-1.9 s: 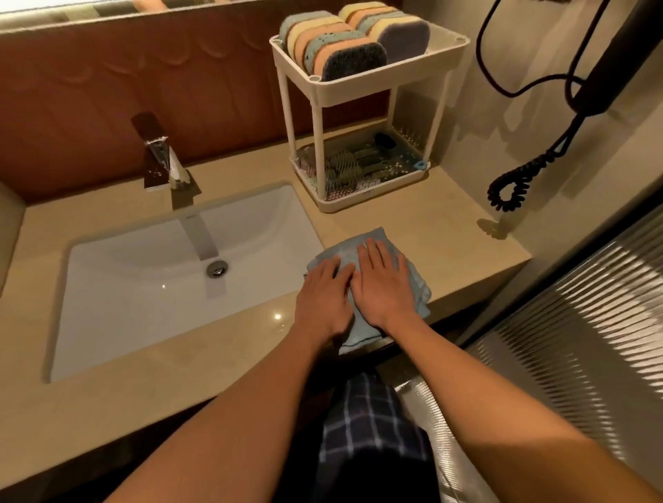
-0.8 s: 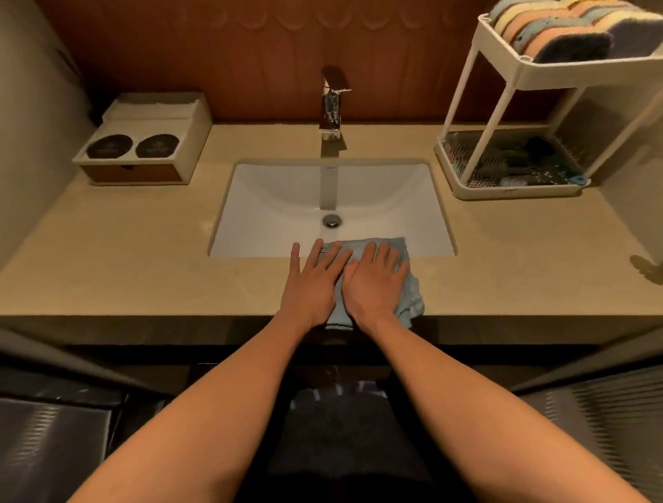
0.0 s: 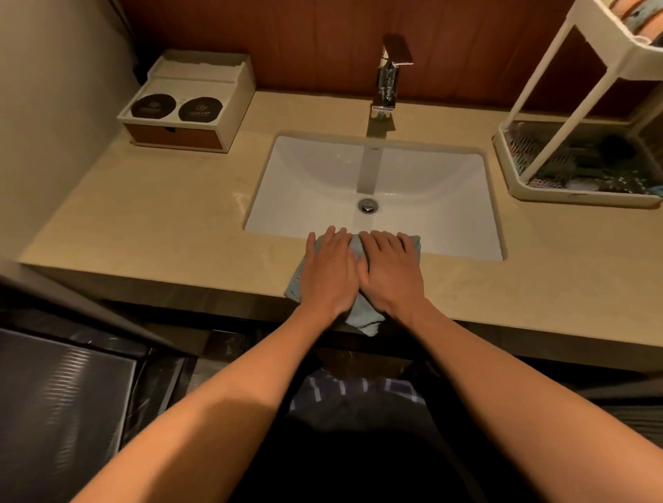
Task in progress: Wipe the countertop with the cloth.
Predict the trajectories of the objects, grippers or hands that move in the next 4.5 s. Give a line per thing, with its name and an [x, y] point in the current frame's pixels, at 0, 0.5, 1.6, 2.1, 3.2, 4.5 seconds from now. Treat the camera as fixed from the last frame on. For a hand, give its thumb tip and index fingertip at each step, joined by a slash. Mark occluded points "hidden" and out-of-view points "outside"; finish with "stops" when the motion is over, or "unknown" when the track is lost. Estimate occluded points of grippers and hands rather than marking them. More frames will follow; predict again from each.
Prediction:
blue cleaning cloth: [356, 280] [299, 269] [211, 236] [212, 237] [107, 221] [117, 179]
left hand: [354, 251]/[348, 233] [297, 232]/[302, 214] [222, 208]/[231, 189] [233, 217]/[240, 203] [117, 215]/[139, 195] [124, 165]/[137, 150]
right hand: [359, 253]/[364, 238] [309, 242]/[320, 238] [228, 225]/[242, 217] [236, 232]/[244, 213] [111, 223]/[140, 206] [120, 175]/[136, 153]

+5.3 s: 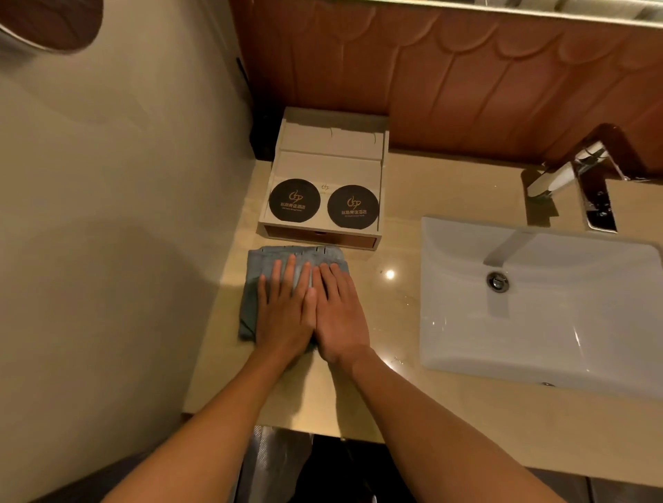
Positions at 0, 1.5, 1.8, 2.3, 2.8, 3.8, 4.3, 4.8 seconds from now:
blue cleaning cloth: [293, 294] [402, 386] [422, 408] [426, 408] [423, 375] [422, 237] [421, 197] [423, 184]
left hand: [312, 295]/[302, 263] [441, 404]/[411, 358] [465, 426]/[427, 375] [446, 425]/[418, 380] [441, 382]/[423, 340] [439, 242]/[422, 208] [438, 215]/[423, 168] [430, 187]/[420, 159]
right hand: [306, 318]/[316, 272] [437, 412]/[426, 370] [450, 428]/[437, 393] [454, 440]/[444, 391] [444, 400]/[441, 361] [441, 260]/[439, 225] [434, 202]/[423, 187] [441, 189]/[436, 166]

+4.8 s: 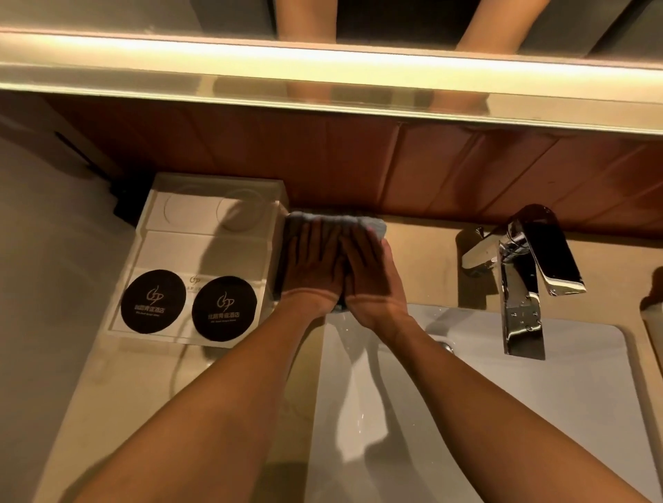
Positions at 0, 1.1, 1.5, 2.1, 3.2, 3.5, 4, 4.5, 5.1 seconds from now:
blue cleaning cloth: [331, 257] [403, 261] [407, 265] [424, 286] [547, 303] [537, 278] [554, 274] [564, 281] [575, 273]
left hand: [342, 259]/[330, 223] [411, 266]/[408, 242] [420, 274]/[418, 241] [436, 303]/[440, 256] [565, 318]/[540, 276] [559, 294]/[525, 267] [597, 281]/[568, 247] [605, 300]/[578, 260] [590, 283]/[576, 262]
right hand: [347, 268]/[347, 234] [420, 294]/[432, 249] [430, 293]/[438, 256] [445, 314]/[448, 305] [548, 327]/[564, 284] [534, 314]/[546, 274] [548, 306]/[565, 278] [570, 330]/[577, 295] [574, 293]/[583, 275]

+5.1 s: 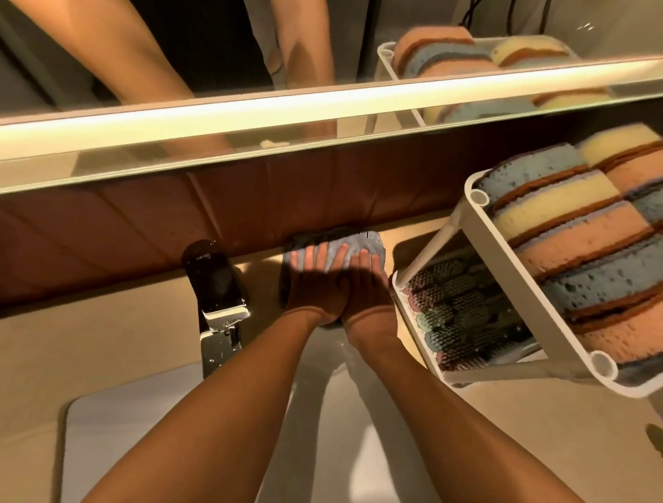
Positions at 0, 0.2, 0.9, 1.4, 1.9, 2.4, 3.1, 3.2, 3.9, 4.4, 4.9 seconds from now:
blue cleaning cloth: [336, 273] [320, 279] [321, 318] [391, 365] [442, 457] [469, 468] [506, 456] [514, 451] [567, 404] [595, 402] [617, 439]
left hand: [346, 278]/[339, 261] [337, 289]/[329, 263] [331, 323]/[324, 287] [425, 379]/[399, 364] [456, 483]/[442, 420] outside/[469, 451] [522, 490]/[507, 436] [536, 485]/[517, 431] [589, 434]/[571, 385] [614, 432]/[598, 385] [652, 483]/[639, 428]
right hand: [333, 293]/[347, 271] [320, 291]/[329, 265] [342, 321]/[348, 315] [399, 391]/[398, 374] [450, 482]/[454, 445] [506, 495]/[504, 447] [519, 487]/[503, 435] [530, 480]/[512, 429] [578, 431]/[570, 379] [602, 426]/[605, 376] [628, 481]/[630, 431]

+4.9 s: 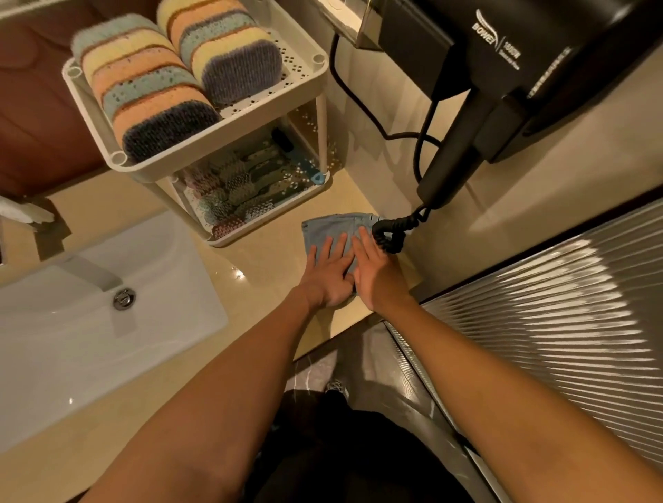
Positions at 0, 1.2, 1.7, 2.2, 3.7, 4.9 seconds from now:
blue cleaning cloth: [342, 250] [342, 290] [263, 303] [198, 358] outside outside
left hand: [354, 270]/[355, 238] [343, 316]/[344, 278] [272, 332]/[263, 296] [201, 387]/[193, 351] outside outside
right hand: [355, 277]/[359, 244] [344, 323]/[349, 290] [264, 337]/[266, 289] [203, 385]/[198, 345] outside outside

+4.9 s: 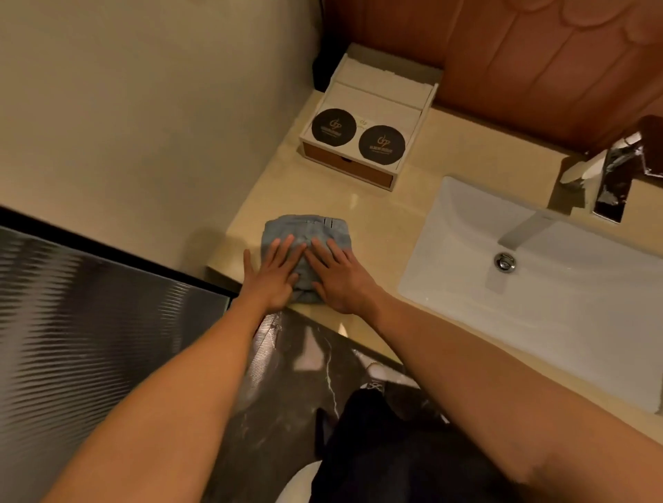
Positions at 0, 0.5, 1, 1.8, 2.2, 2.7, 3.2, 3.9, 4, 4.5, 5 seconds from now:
blue cleaning cloth: [306, 255] [272, 244] [300, 274] [428, 347] [452, 378] [446, 362] [437, 352] [522, 371] [536, 366] [639, 326] outside
left hand: [295, 270]/[301, 240] [258, 256]/[264, 227] [286, 289]/[292, 258] [414, 352]/[416, 339] [430, 343]/[429, 349] [441, 339]/[419, 312] [434, 362]/[422, 321] [517, 352]/[510, 344] [538, 345]/[531, 343] [654, 274]/outside outside
right hand: [312, 282]/[309, 247] [296, 280]/[279, 248] [321, 314]/[312, 285] [445, 389]/[445, 372] [480, 377]/[484, 385] [484, 343]/[488, 325] [446, 374]/[453, 336] [555, 368]/[547, 348] [577, 361]/[568, 335] outside outside

